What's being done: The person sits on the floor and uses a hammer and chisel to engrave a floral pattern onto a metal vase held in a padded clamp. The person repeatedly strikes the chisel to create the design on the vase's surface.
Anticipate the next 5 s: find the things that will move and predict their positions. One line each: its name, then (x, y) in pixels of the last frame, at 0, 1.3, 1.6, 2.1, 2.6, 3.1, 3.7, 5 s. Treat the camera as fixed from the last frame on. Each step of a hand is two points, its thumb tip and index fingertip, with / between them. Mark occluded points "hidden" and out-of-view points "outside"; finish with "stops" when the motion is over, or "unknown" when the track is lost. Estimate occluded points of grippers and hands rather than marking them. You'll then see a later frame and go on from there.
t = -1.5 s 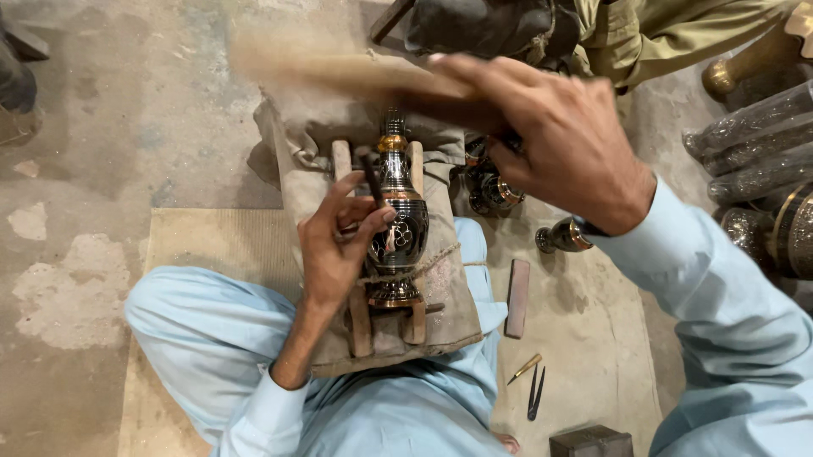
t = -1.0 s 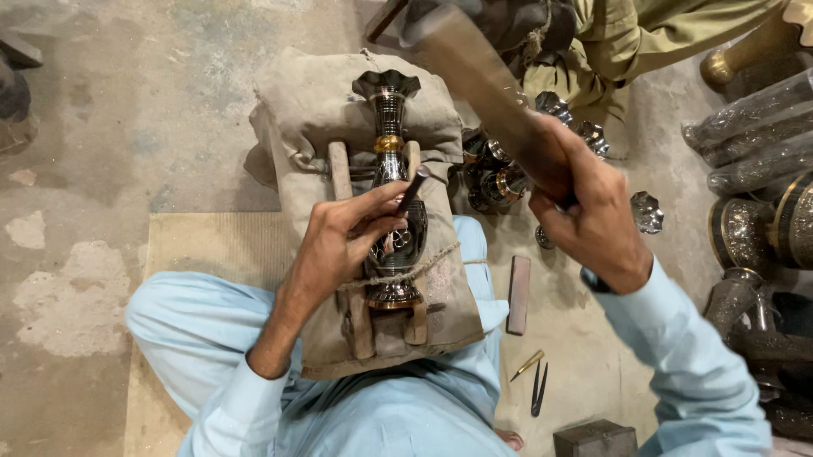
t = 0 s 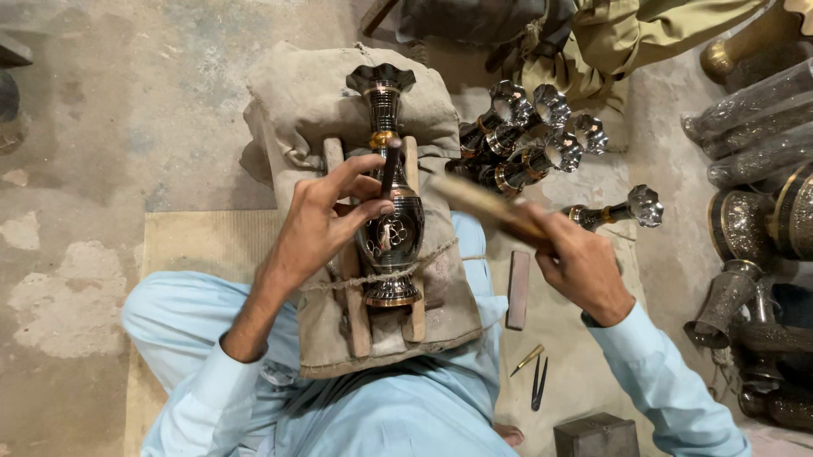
wooden mallet stick: (498, 212) (485, 83) (499, 141) (538, 67) (452, 85) (404, 90) (270, 136) (470, 145)
dark metal chisel: (389, 175) (390, 178) (389, 184) (379, 184) (365, 185) (341, 191) (316, 220) (378, 205)
left hand: (386, 206)/(386, 161) (387, 210)/(385, 163) (387, 215)/(383, 171) (383, 215)/(374, 172) (377, 211)/(358, 171) (368, 213)/(338, 182) (354, 227)/(316, 210) (382, 224)/(370, 183)
right hand: (543, 249)/(531, 203) (550, 151)/(528, 83) (541, 148)/(517, 114) (564, 126)/(547, 44) (521, 119)/(482, 57) (447, 99)/(383, 50) (332, 124)/(272, 106) (509, 152)/(474, 92)

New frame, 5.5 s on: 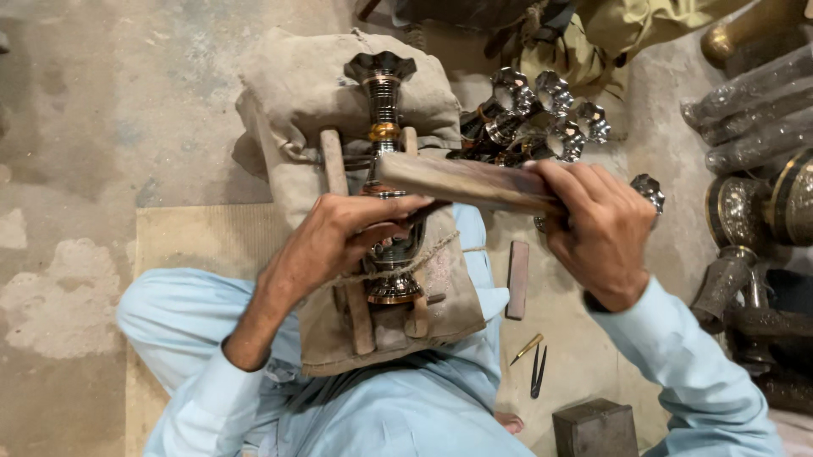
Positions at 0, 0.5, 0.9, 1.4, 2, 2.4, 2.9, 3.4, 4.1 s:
wooden mallet stick: (502, 188) (512, 188) (493, 193) (494, 109) (467, 96) (473, 104) (464, 101) (498, 188) (516, 234)
dark metal chisel: (419, 216) (398, 206) (373, 183) (368, 189) (363, 191) (346, 192) (336, 201) (424, 213) (438, 232)
left hand: (396, 234)/(423, 201) (384, 224)/(409, 202) (379, 213)/(368, 163) (375, 212)/(361, 166) (369, 215)/(354, 177) (369, 220)/(341, 183) (367, 227)/(335, 193) (401, 235)/(427, 202) (404, 242)/(438, 222)
right hand: (555, 210)/(549, 173) (546, 217)/(547, 188) (542, 222)/(516, 168) (554, 127)/(519, 67) (520, 129)/(471, 70) (518, 121)/(460, 61) (480, 111)/(423, 67) (542, 212)/(527, 171) (555, 248)/(557, 223)

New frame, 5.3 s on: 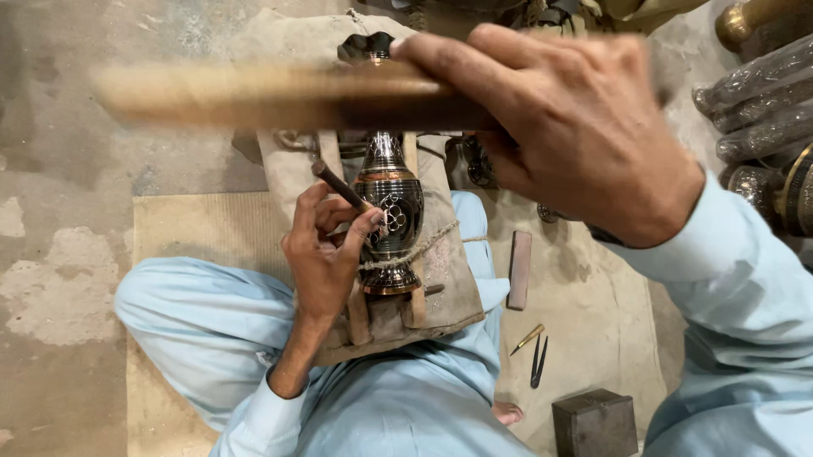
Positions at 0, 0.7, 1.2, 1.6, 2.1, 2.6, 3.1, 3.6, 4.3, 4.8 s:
wooden mallet stick: (387, 96) (474, 133) (596, 200) (512, 193) (490, 160) (387, 99) (399, 120) (479, 127) (535, 162) (562, 254)
dark metal chisel: (343, 190) (392, 190) (433, 221) (398, 207) (341, 187) (334, 195) (327, 201) (337, 194) (426, 196) (443, 236)
left hand: (372, 211)/(338, 182) (393, 221)/(384, 177) (402, 237)/(430, 210) (382, 220)/(406, 195) (368, 215)/(343, 181) (366, 211)/(331, 175) (365, 212)/(327, 180) (366, 206)/(332, 177) (399, 222)/(431, 183) (382, 218)/(445, 219)
right hand: (481, 111)/(427, 57) (546, 147)/(515, 93) (556, 210)/(570, 180) (551, 218)/(550, 186) (529, 166)/(494, 129) (467, 105)/(407, 50) (438, 114)/(358, 59) (485, 113)/(428, 71) (534, 216)/(547, 195) (530, 234)/(543, 221)

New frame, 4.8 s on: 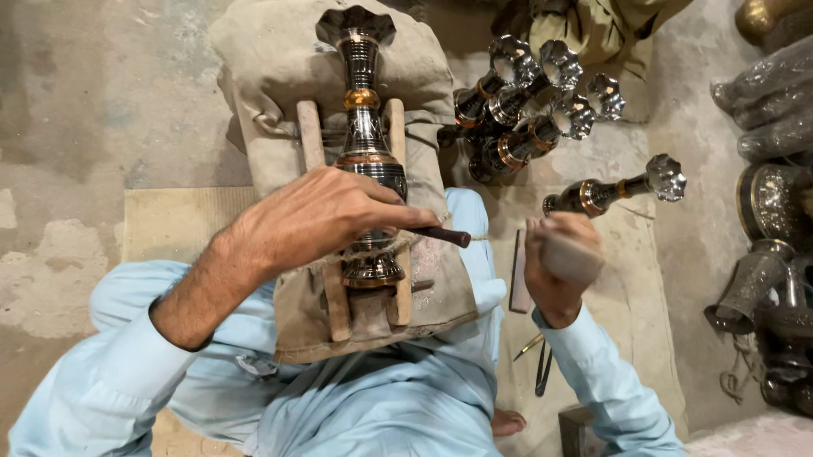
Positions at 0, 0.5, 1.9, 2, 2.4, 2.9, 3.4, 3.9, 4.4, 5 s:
wooden mallet stick: (565, 254) (610, 205) (477, 108) (486, 74) (499, 125) (519, 161) (503, 140) (320, 108) (349, 135) (525, 96)
dark metal chisel: (434, 232) (425, 200) (369, 165) (378, 162) (399, 173) (351, 168) (304, 196) (305, 208) (307, 205) (382, 181)
left hand: (370, 214)/(436, 214) (385, 218)/(420, 187) (377, 199)/(359, 149) (382, 200)/(370, 147) (382, 205)/(398, 155) (361, 201)/(348, 153) (347, 206)/(298, 179) (347, 209)/(301, 188) (348, 210)/(305, 192) (371, 210)/(381, 159)
right hand: (531, 233)/(545, 218) (539, 219)/(549, 201) (540, 117)/(506, 54) (551, 138)/(523, 63) (564, 178)/(547, 109) (548, 214)/(554, 161) (530, 143)/(476, 105) (371, 97)/(285, 58) (420, 129)/(343, 85) (556, 183)/(567, 115)

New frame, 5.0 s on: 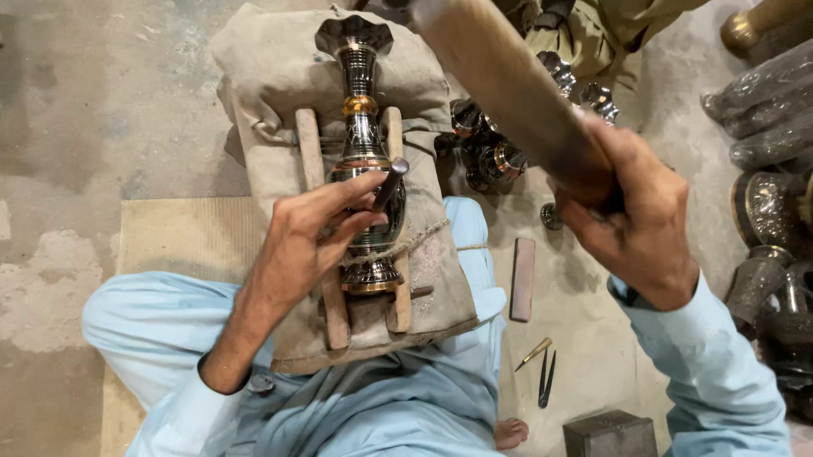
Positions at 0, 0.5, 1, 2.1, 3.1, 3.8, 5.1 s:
wooden mallet stick: (527, 102) (568, 209) (472, 233) (520, 149) (375, 137) (444, 127) (468, 191)
dark metal chisel: (387, 188) (421, 209) (441, 205) (416, 191) (322, 212) (342, 193) (414, 207)
left hand: (376, 217)/(386, 166) (383, 232)/(415, 196) (404, 231)/(444, 189) (392, 223)/(410, 177) (359, 218)/(316, 200) (366, 217)/(334, 182) (390, 236)/(410, 193)
right hand: (560, 187)/(569, 119) (544, 231)/(562, 187) (511, 276)/(504, 226) (555, 209)/(559, 146) (459, 118)/(399, 66) (507, 131)/(475, 87) (520, 230)/(530, 201)

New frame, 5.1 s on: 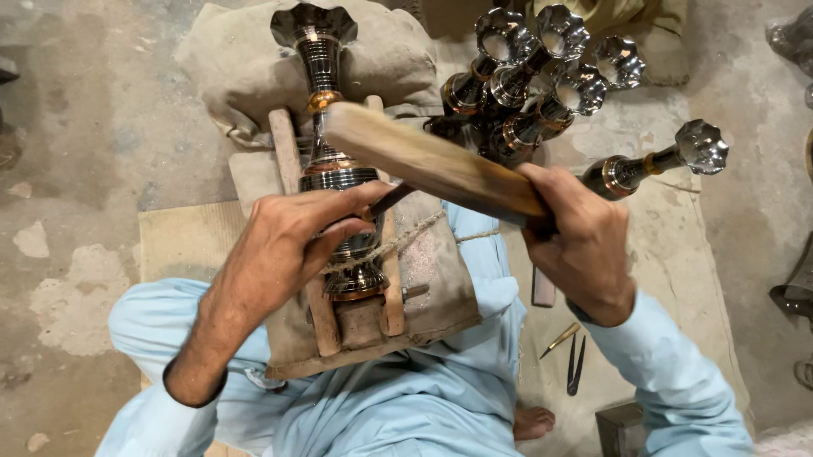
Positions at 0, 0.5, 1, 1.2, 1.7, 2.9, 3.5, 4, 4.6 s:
wooden mallet stick: (457, 173) (500, 215) (490, 197) (468, 210) (488, 185) (477, 147) (428, 117) (527, 56) (504, 85)
dark metal chisel: (391, 198) (412, 217) (402, 201) (401, 179) (414, 198) (320, 179) (323, 189) (341, 184) (365, 174)
left hand: (369, 230)/(384, 184) (356, 240)/(412, 201) (357, 227)/(405, 198) (370, 218)/(396, 162) (356, 223)/(409, 177) (349, 208)/(313, 166) (351, 215)/(310, 175) (352, 217)/(326, 170) (357, 215)/(352, 160)
right hand: (521, 210)/(525, 178) (505, 241)/(524, 220) (500, 251)/(514, 218) (489, 257)/(497, 208) (525, 221)/(545, 182) (520, 146)/(476, 97) (508, 104)/(459, 53) (557, 115)/(544, 25) (525, 146)/(514, 86)

